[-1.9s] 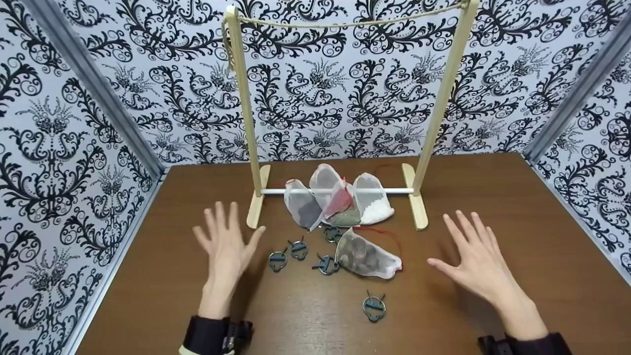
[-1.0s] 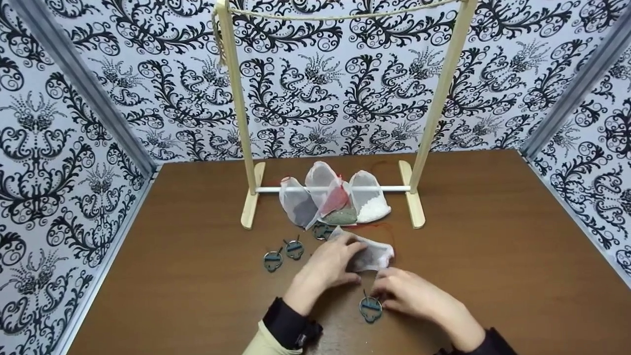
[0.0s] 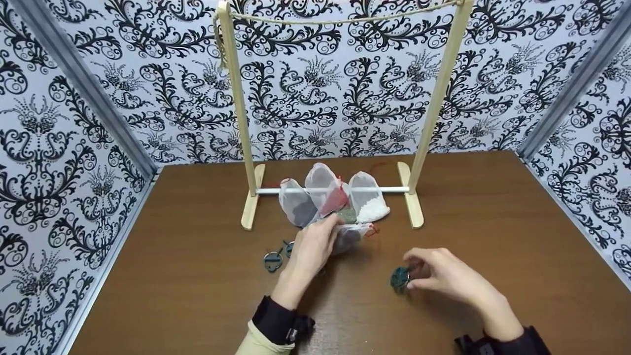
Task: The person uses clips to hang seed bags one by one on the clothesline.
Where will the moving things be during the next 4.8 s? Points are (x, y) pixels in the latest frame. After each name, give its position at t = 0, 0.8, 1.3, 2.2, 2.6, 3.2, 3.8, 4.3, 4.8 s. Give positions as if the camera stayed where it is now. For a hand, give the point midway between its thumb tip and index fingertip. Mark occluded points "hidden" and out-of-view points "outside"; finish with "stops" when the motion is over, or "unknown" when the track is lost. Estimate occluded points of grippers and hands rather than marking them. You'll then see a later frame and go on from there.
mesh bag of large brown seeds: (348, 238) (351, 238) (366, 214) (374, 125) (394, 77) (403, 65) (397, 63) (400, 57) (400, 79)
green clip with metal ring: (400, 279) (402, 223) (404, 189) (419, 68) (432, 13) (428, 20) (421, 27) (426, 27) (422, 33)
left hand: (342, 228) (352, 225) (371, 201) (374, 108) (385, 58) (397, 37) (398, 37) (400, 32) (397, 62)
right hand: (408, 279) (417, 226) (417, 190) (435, 66) (443, 8) (435, 13) (428, 19) (433, 17) (424, 27)

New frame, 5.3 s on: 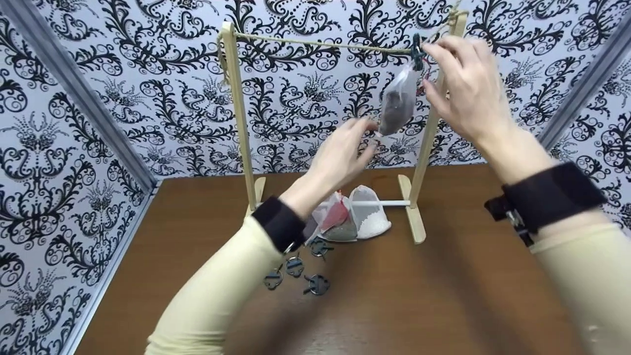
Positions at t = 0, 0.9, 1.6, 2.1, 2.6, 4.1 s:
mesh bag of white seeds: (369, 213) (369, 213) (364, 240) (348, 243) (351, 240) (358, 249)
green clip with metal ring: (319, 248) (319, 248) (319, 251) (336, 245) (351, 248) (367, 250)
left hand: (379, 138) (319, 249) (317, 260) (335, 255) (349, 257) (350, 244)
right hand: (430, 65) (372, 243) (372, 264) (359, 257) (362, 248) (380, 250)

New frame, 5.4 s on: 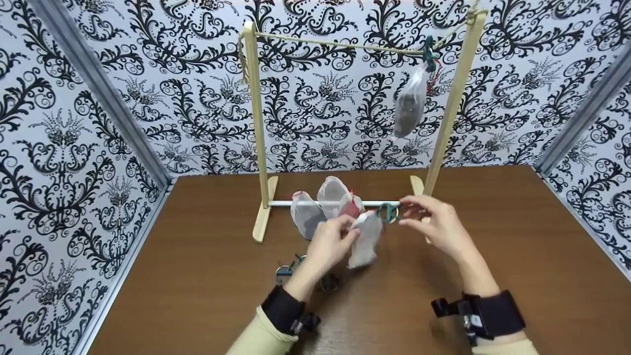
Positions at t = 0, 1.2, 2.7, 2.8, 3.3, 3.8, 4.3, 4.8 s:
mesh bag of white seeds: (365, 239) (355, 116) (377, 108) (381, 109) (375, 111) stops
green clip with metal ring: (389, 212) (401, 74) (396, 71) (398, 71) (395, 67) stops
left hand: (360, 232) (352, 104) (377, 95) (377, 100) (365, 132) (340, 191) (339, 219) (339, 225)
right hand: (403, 215) (415, 73) (398, 71) (399, 74) (393, 133) (364, 216) (350, 240) (350, 254)

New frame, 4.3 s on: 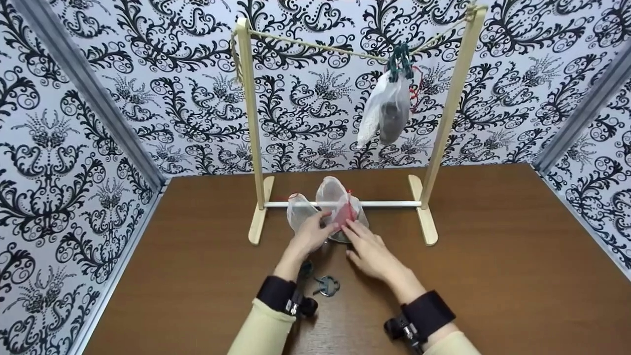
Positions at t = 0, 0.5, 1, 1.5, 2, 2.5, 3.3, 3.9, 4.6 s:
mesh bag of red seeds: (337, 206) (338, 211) (332, 214) (335, 216) (334, 219) (337, 220) (335, 221) (339, 210) (332, 125)
green clip with metal ring: (327, 286) (327, 286) (335, 279) (370, 266) (367, 270) (366, 267) (368, 250) (369, 207) (373, 99)
left hand: (336, 220) (336, 227) (331, 224) (325, 224) (327, 219) (330, 222) (328, 220) (333, 201) (320, 115)
right hand: (348, 242) (348, 257) (346, 283) (370, 269) (367, 276) (363, 273) (365, 254) (373, 209) (384, 91)

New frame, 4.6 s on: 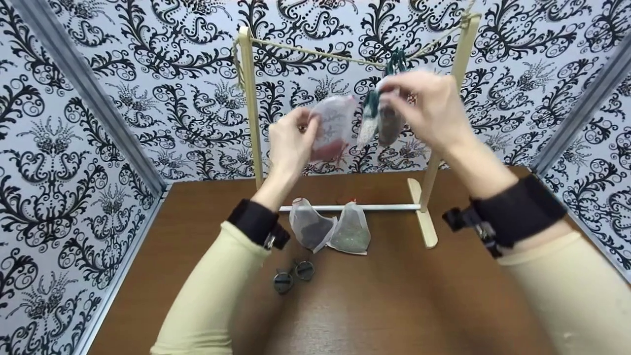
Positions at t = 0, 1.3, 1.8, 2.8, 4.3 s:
mesh bag of red seeds: (332, 129) (356, 102) (353, 105) (355, 113) (355, 113)
mesh bag of green seeds: (350, 232) (350, 232) (350, 232) (350, 232) (356, 249)
green clip with metal ring: (372, 104) (372, 65) (372, 72) stops
left hand: (320, 120) (352, 84) (350, 95) (337, 208) (359, 250)
right hand: (382, 96) (374, 60) (375, 70) (382, 204) (368, 256)

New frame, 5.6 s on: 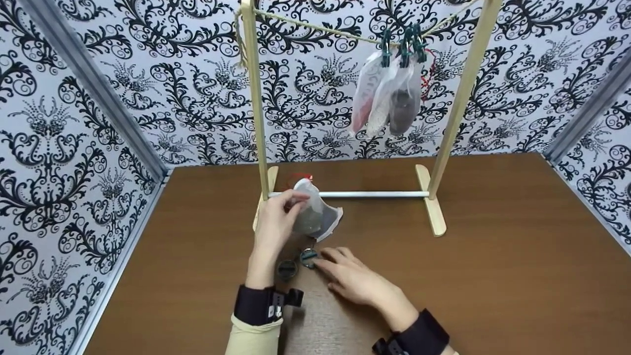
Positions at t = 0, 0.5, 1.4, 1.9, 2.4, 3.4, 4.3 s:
mesh bag of green seeds: (309, 209) (311, 211) (319, 215) (325, 217) (327, 219) (335, 221) (321, 139)
green clip with metal ring: (309, 257) (314, 257) (373, 244) (372, 253) (370, 252) (377, 237) (367, 132)
left hand: (309, 202) (313, 202) (323, 207) (329, 210) (332, 211) (333, 209) (317, 119)
right hand: (323, 274) (330, 268) (375, 247) (370, 256) (368, 255) (372, 240) (377, 125)

